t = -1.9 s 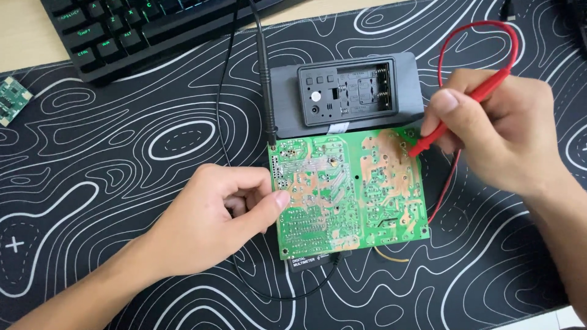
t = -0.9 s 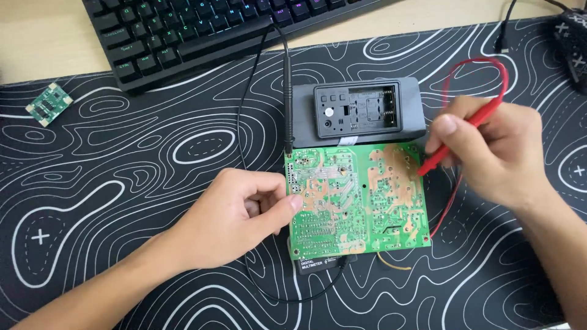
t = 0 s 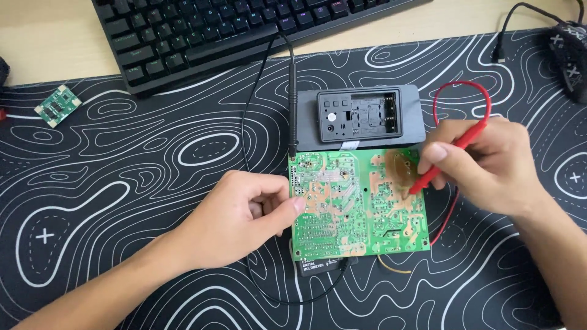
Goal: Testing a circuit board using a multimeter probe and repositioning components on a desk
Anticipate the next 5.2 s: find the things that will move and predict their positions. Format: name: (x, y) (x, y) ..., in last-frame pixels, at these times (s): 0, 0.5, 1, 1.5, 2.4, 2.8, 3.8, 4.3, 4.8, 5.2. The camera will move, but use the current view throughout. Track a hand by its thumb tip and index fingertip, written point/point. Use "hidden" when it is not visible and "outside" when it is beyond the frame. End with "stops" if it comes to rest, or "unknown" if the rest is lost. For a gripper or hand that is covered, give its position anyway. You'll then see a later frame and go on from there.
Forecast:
red multimeter probe: (448, 158) (459, 140) (442, 159) (452, 150) (451, 147) (453, 141) (454, 131) stops
right hand: (428, 147)/(421, 170) (443, 122)/(432, 149) (430, 147)/(430, 174) (436, 138)/(451, 173) (435, 130)/(456, 170) (440, 122)/(456, 170) (444, 112)/(444, 154) (443, 112)/(443, 155) (442, 112)/(435, 148) (438, 122)/(437, 153)

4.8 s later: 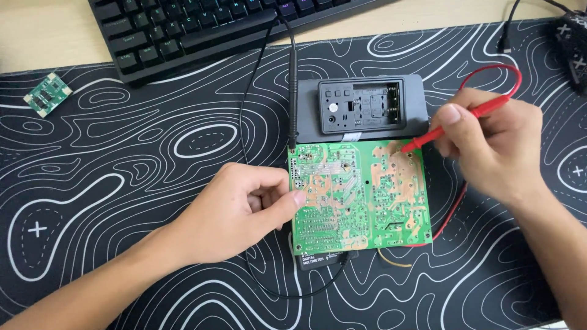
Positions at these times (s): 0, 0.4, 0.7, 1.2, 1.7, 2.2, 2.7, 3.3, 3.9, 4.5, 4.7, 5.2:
red multimeter probe: (455, 124) (455, 125) (454, 123) (471, 132) (458, 163) (471, 156) (474, 156) (476, 153) (475, 154) (456, 153) (460, 153) (466, 148)
right hand: (448, 103)/(439, 140) (443, 114)/(441, 146) (441, 118)/(429, 129) (451, 143)/(437, 141) (416, 159)/(421, 162) (428, 154)/(421, 158) (434, 151)/(428, 160) (434, 150)/(431, 161) (434, 149)/(433, 163) (416, 154)/(413, 155) (421, 150)/(420, 154) (426, 144)/(424, 150)

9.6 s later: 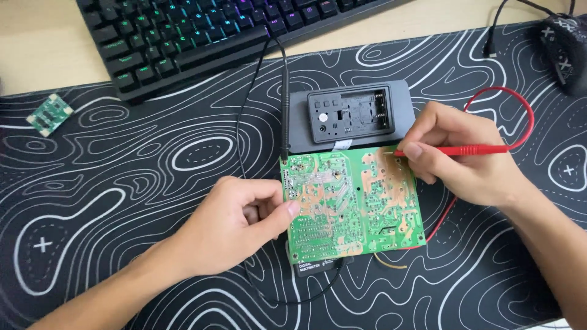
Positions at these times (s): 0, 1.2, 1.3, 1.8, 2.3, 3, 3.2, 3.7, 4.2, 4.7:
red multimeter probe: (450, 150) (443, 153) (442, 153) (434, 143) (416, 205) (415, 168) (415, 178) (409, 186) (403, 192) (405, 197)
right hand: (407, 147)/(409, 155) (399, 158)/(399, 165) (397, 157)/(396, 161) (403, 153)/(397, 149) (396, 210)/(383, 189) (397, 161)/(379, 148) (398, 169)/(381, 157) (390, 174)/(373, 167) (385, 180)/(367, 174) (388, 180)/(369, 182)

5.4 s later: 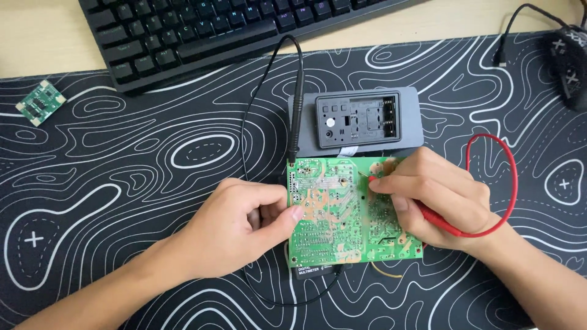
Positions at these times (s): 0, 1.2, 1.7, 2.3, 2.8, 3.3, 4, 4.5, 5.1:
red multimeter probe: (415, 205) (415, 212) (414, 211) (409, 199) (412, 203) (412, 204) (415, 212) (418, 216) (420, 223)
right hand: (397, 190)/(377, 186) (398, 200)/(377, 194) (397, 198)/(376, 194) (386, 187)/(373, 173) (391, 186)/(377, 182) (390, 188)/(378, 184) (394, 195)/(378, 192) (396, 199)/(381, 201) (399, 205)/(381, 206)

